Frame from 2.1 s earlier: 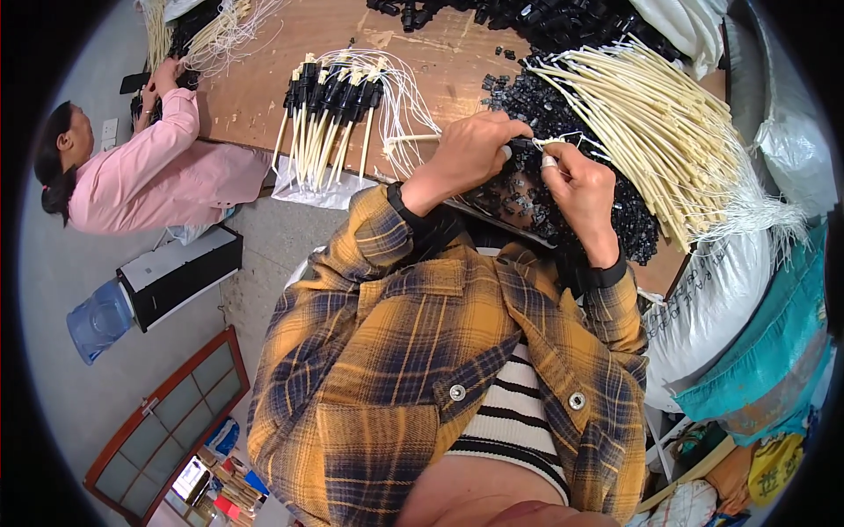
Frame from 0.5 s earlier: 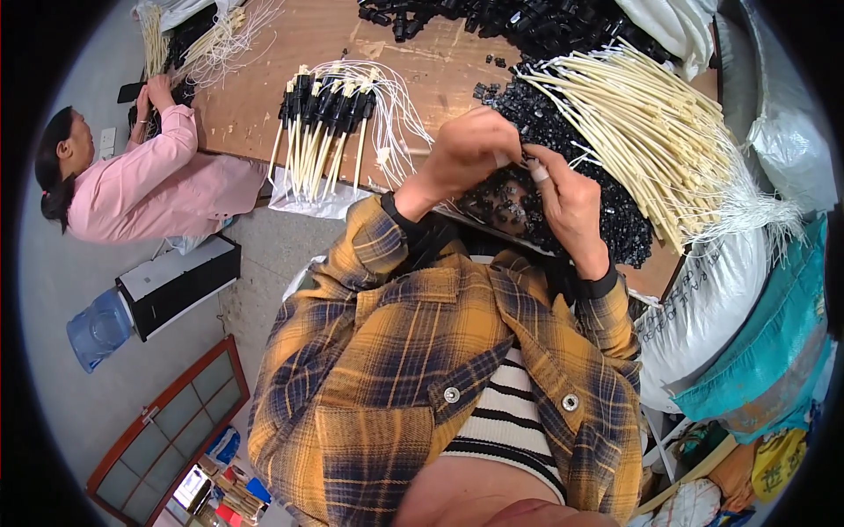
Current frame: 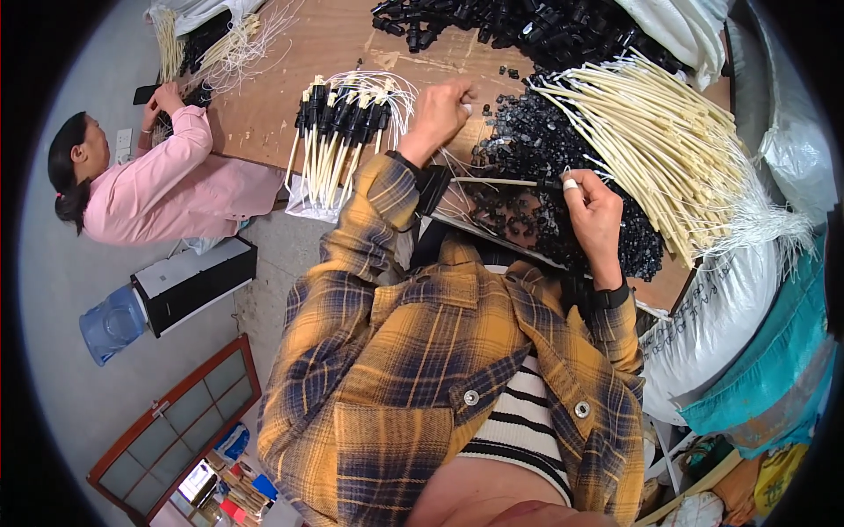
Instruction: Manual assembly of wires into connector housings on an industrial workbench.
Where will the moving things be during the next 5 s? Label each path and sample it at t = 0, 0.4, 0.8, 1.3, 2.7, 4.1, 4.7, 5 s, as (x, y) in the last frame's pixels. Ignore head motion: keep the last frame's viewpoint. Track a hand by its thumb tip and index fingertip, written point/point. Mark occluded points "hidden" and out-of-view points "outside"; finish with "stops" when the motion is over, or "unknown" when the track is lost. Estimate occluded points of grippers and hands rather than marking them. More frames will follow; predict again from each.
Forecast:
cream plastic rod with white wire: (514, 183) (516, 181) (494, 163) (493, 167) (348, 141) (378, 145) stops
black connector housing: (550, 186) (550, 184) hidden hidden (379, 108) (383, 117) stops
cream plastic rod with white wire: hidden hidden hidden hidden hidden (563, 141) (558, 173) (481, 149)
black connector housing: hidden hidden hidden hidden hidden (504, 122) (507, 145) (513, 141)
small black plastic clip: hidden (475, 103) (504, 121) (549, 156) hidden hidden hidden hidden
left hand: (467, 104)/(475, 91) (482, 109)/(489, 102) (544, 157)/(560, 144) (538, 158)/(553, 133) (377, 109)/(375, 96) (512, 134)/(523, 119) (514, 142)/(537, 150) (531, 160)/(538, 149)
right hand: (567, 180)/(565, 177) (567, 176)/(566, 176) (550, 165)/(549, 167) (551, 165)/(551, 165) (555, 156)/(553, 146) (600, 177)/(596, 164) (590, 193)/(598, 163) (619, 193)/(614, 194)

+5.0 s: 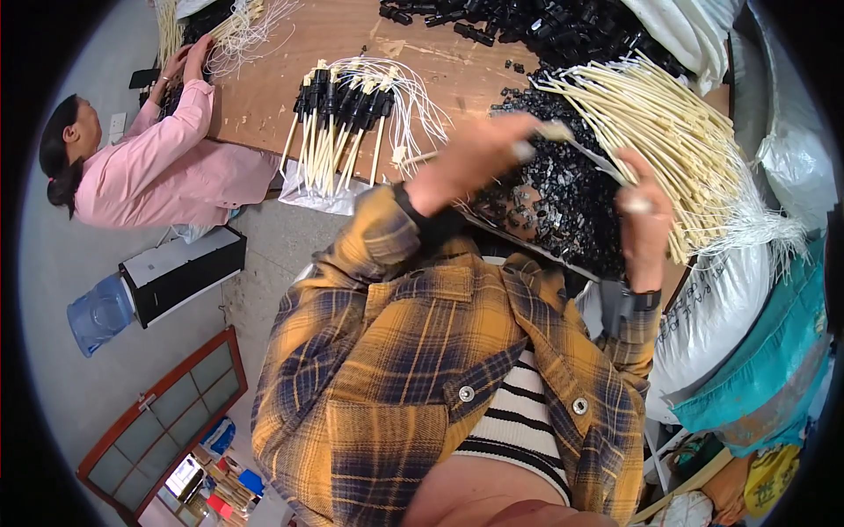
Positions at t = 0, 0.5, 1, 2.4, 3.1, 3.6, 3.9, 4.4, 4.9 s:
cream plastic rod with white wire: (485, 140) (489, 144) (485, 143) (512, 173) (504, 156) (507, 148) (495, 151) (409, 129) (400, 131)
black connector housing: (517, 133) (527, 141) (534, 152) (549, 179) (558, 172) (566, 165) (542, 160) (435, 110) (419, 109)
small black plastic clip: hidden hidden hidden (469, 91) (555, 152) hidden hidden hidden hidden
left hand: (533, 153)/(541, 143) (516, 153)/(537, 134) (516, 160)/(545, 148) (467, 96)/(476, 88) (546, 159)/(557, 134) (548, 160)/(572, 141) (530, 163)/(548, 146) (437, 112)/(439, 101) (465, 42)/(479, 24)
right hand: (621, 188)/(616, 189) (554, 173)/(555, 164) (554, 170)/(553, 161) (567, 173)/(563, 175) (558, 161)/(553, 161) (590, 172)/(582, 163) (566, 179)/(558, 158) (553, 171)/(559, 163) (632, 196)/(637, 188)

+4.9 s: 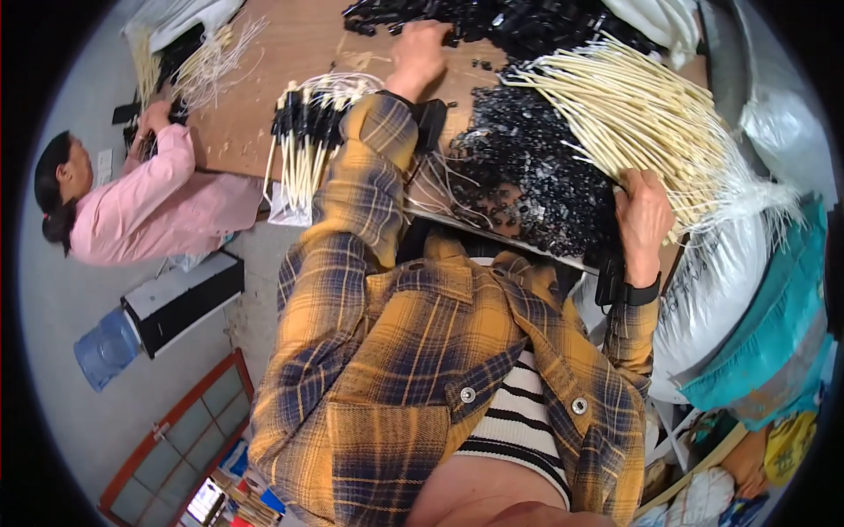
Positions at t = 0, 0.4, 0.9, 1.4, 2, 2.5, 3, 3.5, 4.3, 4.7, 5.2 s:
cream plastic rod with white wire: hidden (549, 122) (542, 115) (538, 153) (480, 150) (470, 150) (450, 154) (460, 158) (480, 155) (488, 159) (474, 140)
black connector housing: hidden (469, 87) (443, 95) (470, 117) (507, 136) (500, 140) (511, 153) hidden hidden hidden (505, 145)
left hand: (436, 45)/(448, 25) (476, 95)/(481, 78) (450, 102)/(449, 87) (469, 115)/(487, 110) (511, 149)/(517, 144) (498, 156)/(514, 143) (495, 159)/(519, 149) (510, 163)/(521, 149) (541, 170)/(555, 162) (519, 159)/(531, 139) (507, 145)/(515, 137)
right hand: (618, 184)/(622, 175) (594, 166)/(597, 155) (598, 172)/(593, 172) (589, 187)/(588, 183) (524, 181)/(533, 172) (539, 174)/(539, 163) (535, 165)/(535, 157) (530, 170)/(528, 158) (542, 160)/(531, 159) (538, 154)/(538, 149) (529, 166)/(538, 154)

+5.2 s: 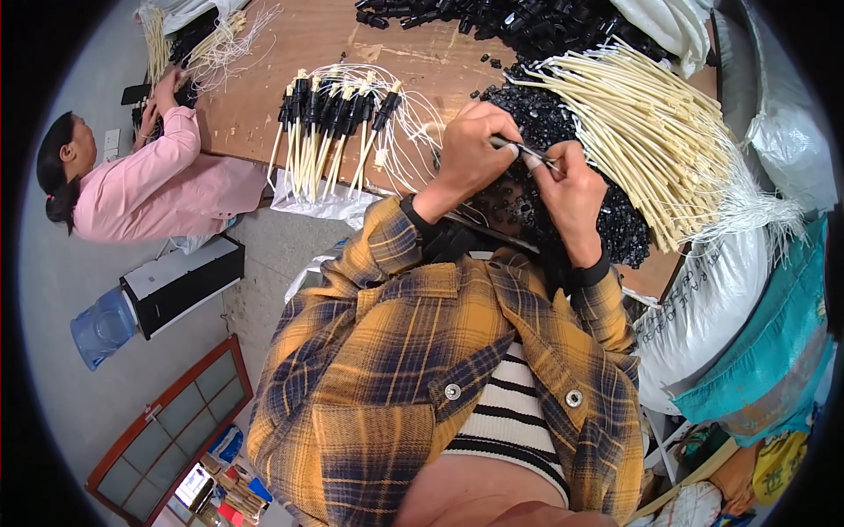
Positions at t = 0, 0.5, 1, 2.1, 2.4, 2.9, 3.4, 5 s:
cream plastic rod with white wire: (475, 136) (468, 149) (402, 136) (378, 136) stops
black connector housing: (505, 142) (519, 157) (439, 120) (397, 112) (386, 111) stops
cream plastic rod with white wire: hidden hidden hidden hidden (557, 91) (549, 117) (542, 118) (465, 138)
black connector housing: hidden hidden hidden (450, 65) (471, 68) (464, 81) (473, 92) (505, 136)
left hand: (508, 142)/(515, 134) (514, 164)/(528, 148) (435, 121)/(439, 110) (438, 62)/(449, 50) (463, 81)/(463, 64) (465, 89)/(465, 70) (483, 101)/(482, 82) (488, 138)/(511, 127)
right hand: (528, 163)/(538, 152) (550, 178)/(539, 159) (541, 156)/(548, 146) (615, 109)/(612, 93) (608, 117)/(608, 109) (587, 160)/(587, 152) (587, 170)/(585, 162) (550, 164)/(548, 155)

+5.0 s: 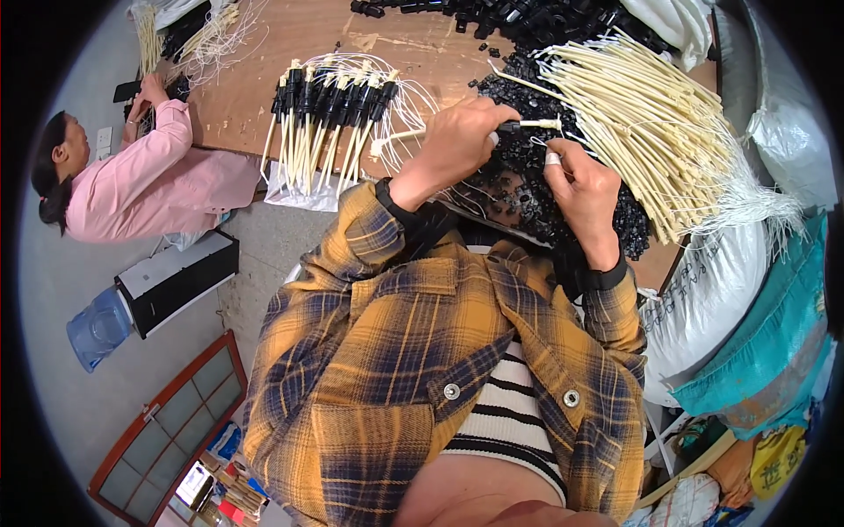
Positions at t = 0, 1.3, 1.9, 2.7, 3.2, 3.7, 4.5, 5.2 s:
cream plastic rod with white wire: (464, 128) (505, 156) (481, 145) (546, 194) (497, 146) (430, 133) hidden hidden
black connector housing: (505, 125) (538, 161) (554, 164) (578, 168) (538, 145) (466, 122) hidden hidden
cream plastic rod with white wire: (538, 91) (538, 91) (538, 91) (538, 91) (538, 91) (538, 91) (547, 91) (544, 115)
small black plastic clip: hidden (475, 80) (544, 131) hidden hidden hidden hidden hidden
left hand: (488, 128)/(512, 116) (462, 77)/(474, 74) (544, 141)/(551, 123) (526, 160)/(544, 144) (523, 154)/(541, 142) (468, 139)/(473, 123) (466, 57)/(455, 50) (444, 79)/(466, 66)
right hand: (551, 154)/(549, 145) (557, 158)/(552, 158) (548, 139)/(545, 139) (599, 149)/(592, 136) (577, 174)/(563, 155) (574, 138)/(585, 116) (597, 117)/(601, 110) (585, 157)/(583, 149)

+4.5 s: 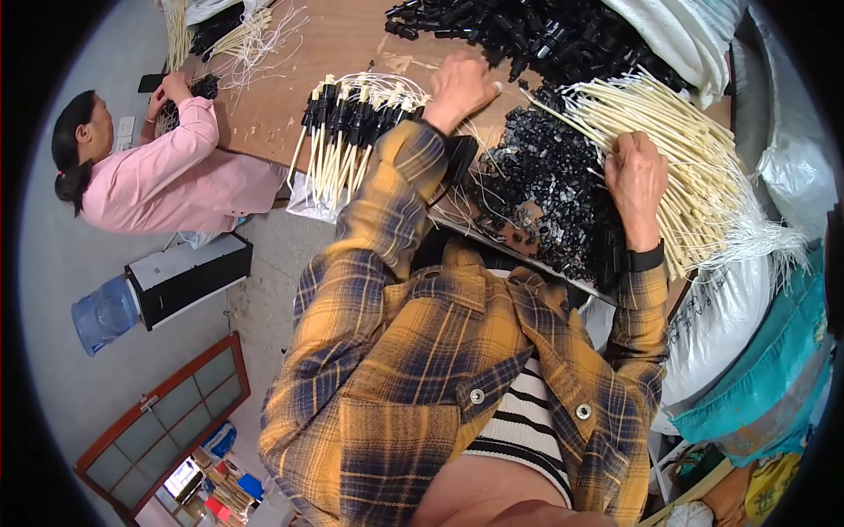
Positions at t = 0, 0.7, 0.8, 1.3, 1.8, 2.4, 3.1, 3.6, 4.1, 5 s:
cream plastic rod with white wire: (570, 124) (566, 149) (564, 147) (582, 145) (572, 160) (468, 148) (494, 162) (496, 173) (520, 191) (517, 177)
black connector housing: hidden (494, 108) (493, 105) (512, 108) (510, 122) (498, 131) (534, 163) (533, 173) (546, 194) hidden
small black plastic clip: hidden hidden hidden hidden hidden hidden hidden hidden (508, 111) (540, 146)
left hand: (493, 85)/(482, 77) (470, 106)/(493, 94) (477, 111)/(493, 97) (507, 129)/(532, 101) (499, 139)/(536, 118) (510, 139)/(522, 126) (515, 168)/(546, 155) (537, 184)/(557, 164) (497, 110)/(508, 100) (577, 191)/(592, 188)
right hand: (616, 152)/(619, 146) (602, 192)/(600, 184) (601, 195)/(600, 187) (609, 197)/(609, 188) (609, 209)/(609, 197) (635, 210)/(635, 222) (567, 184)/(567, 174) (550, 193)/(551, 180) (564, 194)/(561, 189) (572, 184)/(566, 178)

